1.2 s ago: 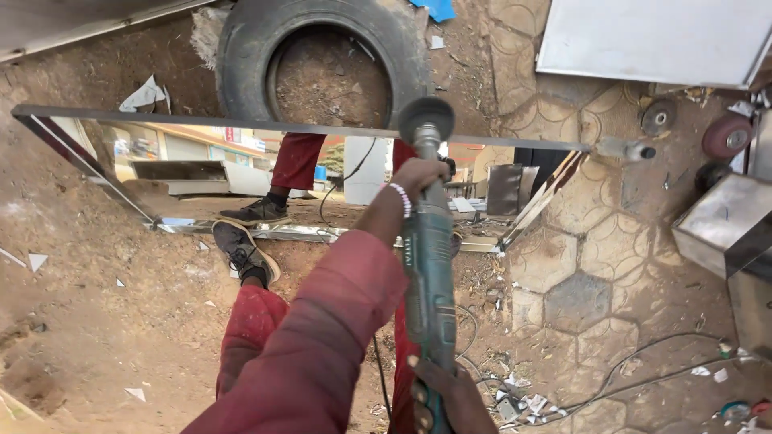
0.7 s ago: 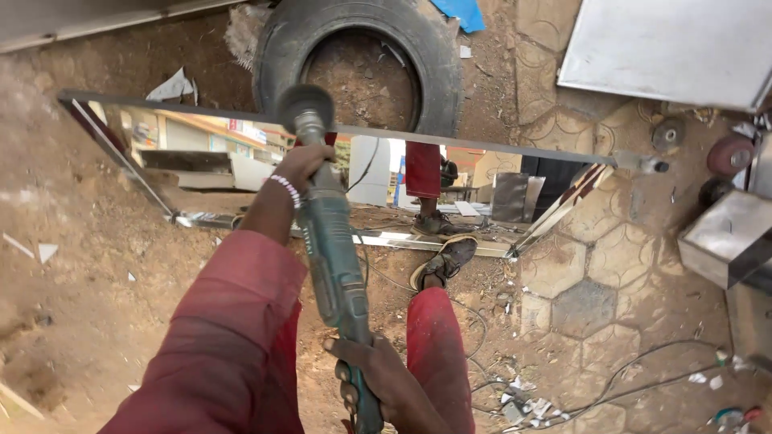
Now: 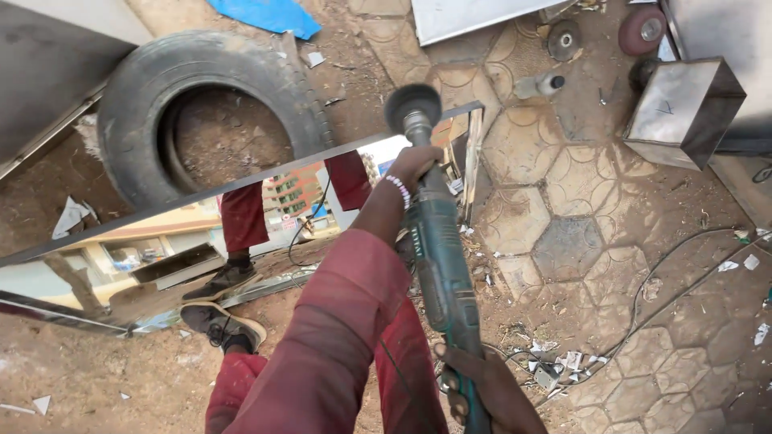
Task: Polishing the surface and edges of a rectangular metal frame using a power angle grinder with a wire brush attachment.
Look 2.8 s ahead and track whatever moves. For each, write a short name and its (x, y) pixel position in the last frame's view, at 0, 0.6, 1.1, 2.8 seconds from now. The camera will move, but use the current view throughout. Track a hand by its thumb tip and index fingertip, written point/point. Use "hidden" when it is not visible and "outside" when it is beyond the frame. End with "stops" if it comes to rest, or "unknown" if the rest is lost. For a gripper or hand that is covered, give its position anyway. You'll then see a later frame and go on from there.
teal angle grinder with wire brush: (439, 251) (446, 254) (479, 220) (298, 295)
left hand: (443, 162)/(437, 161) (446, 163)/(438, 163) (470, 140)/(454, 140) (267, 215)/(266, 213)
right hand: (436, 350)/(445, 359) (454, 383)/(464, 384) (494, 320)/(507, 330) (335, 422)/(341, 414)

